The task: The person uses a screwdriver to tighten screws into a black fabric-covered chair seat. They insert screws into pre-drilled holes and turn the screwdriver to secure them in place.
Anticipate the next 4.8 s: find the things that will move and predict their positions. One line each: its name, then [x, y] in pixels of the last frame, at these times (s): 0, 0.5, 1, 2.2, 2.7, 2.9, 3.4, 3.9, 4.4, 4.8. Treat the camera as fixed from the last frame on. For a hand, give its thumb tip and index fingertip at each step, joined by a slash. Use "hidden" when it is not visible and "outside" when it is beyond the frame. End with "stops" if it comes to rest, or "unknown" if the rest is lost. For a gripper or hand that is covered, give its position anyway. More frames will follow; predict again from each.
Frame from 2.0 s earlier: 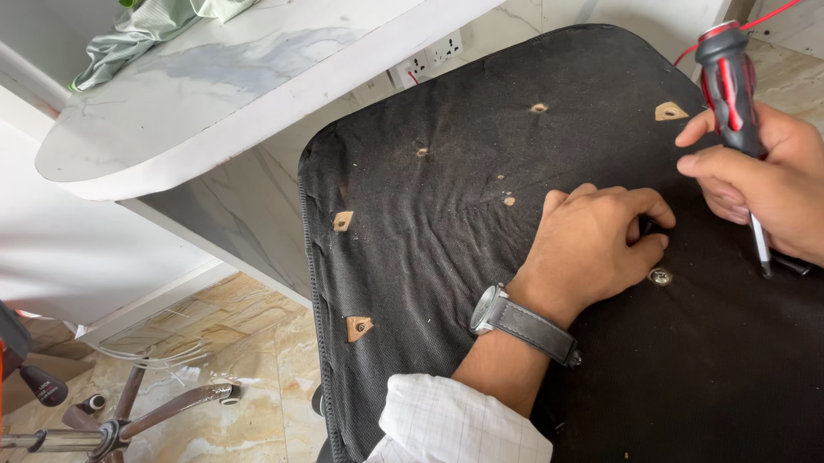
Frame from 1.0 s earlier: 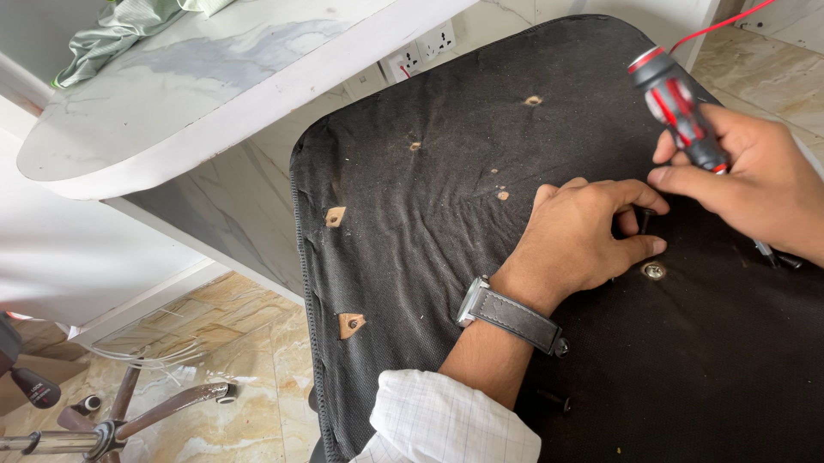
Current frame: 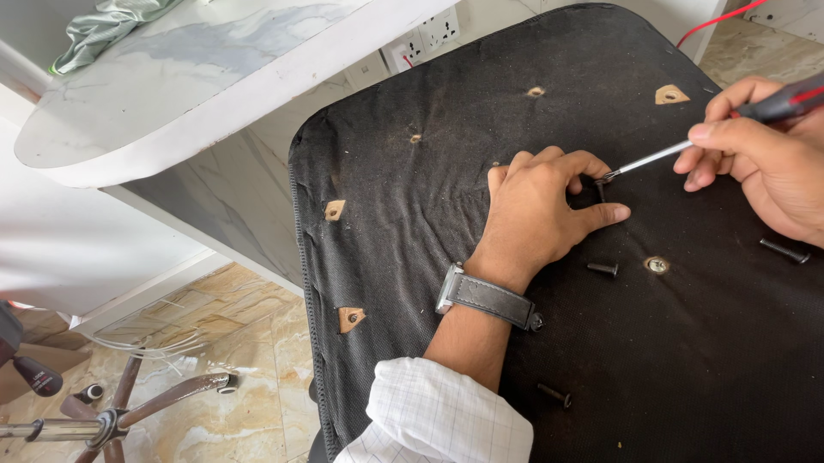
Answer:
red and black screwdriver: [739, 118] [739, 140] [742, 137] [725, 157] [729, 147] [724, 142] stops
left hand: [628, 221]/[608, 180] [627, 219]/[609, 186] [627, 218]/[610, 184] [628, 212]/[605, 182] [628, 211]/[610, 176] [621, 205]/[611, 169] stops
right hand: [704, 126]/[711, 136] [699, 149]/[702, 163] [709, 145]/[714, 160] [704, 160]/[710, 172] [705, 148]/[714, 164] [706, 143]/[711, 158] [707, 145]/[713, 158] [708, 140]/[713, 155] [707, 138]/[709, 154] [700, 140]/[704, 154]

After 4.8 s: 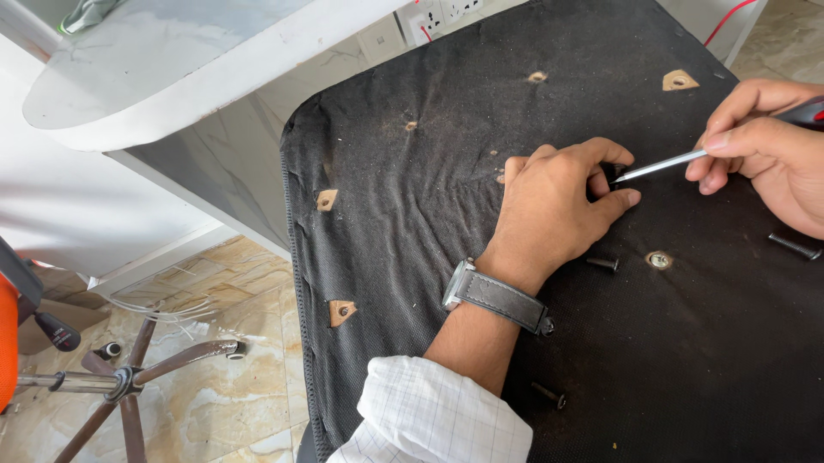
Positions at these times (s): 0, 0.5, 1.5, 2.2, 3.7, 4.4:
right hand: [723, 135]/[727, 150] [722, 136]/[715, 145] [728, 134]/[732, 150] [722, 134]/[724, 151] [734, 128]/[743, 146] [734, 127]/[742, 147]

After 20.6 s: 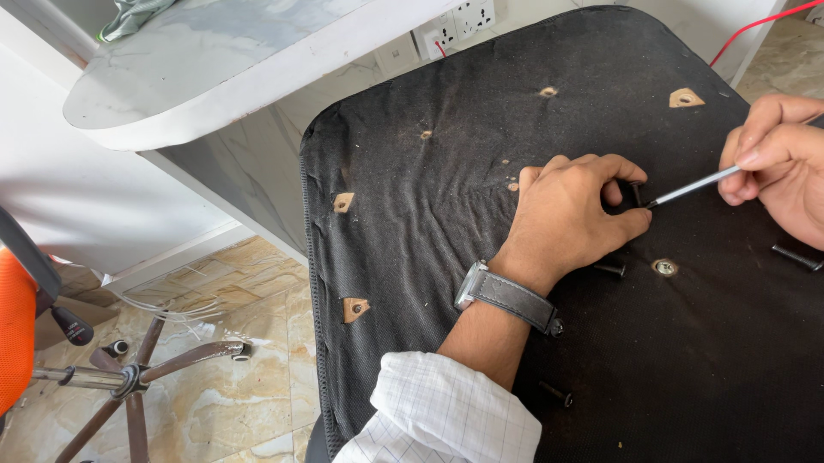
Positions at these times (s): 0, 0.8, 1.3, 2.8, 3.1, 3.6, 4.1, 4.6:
left hand: [647, 226]/[640, 184] [652, 220]/[639, 187] [655, 225]/[653, 185] [646, 222]/[655, 191] [636, 221]/[638, 186] [632, 222]/[633, 188] [632, 221]/[639, 187] [639, 226]/[641, 191]
right hand: [753, 150]/[766, 166] [746, 152]/[761, 171] [744, 155]/[758, 173] [744, 152]/[754, 168] [745, 151]/[758, 167] [745, 154]/[755, 171] stops

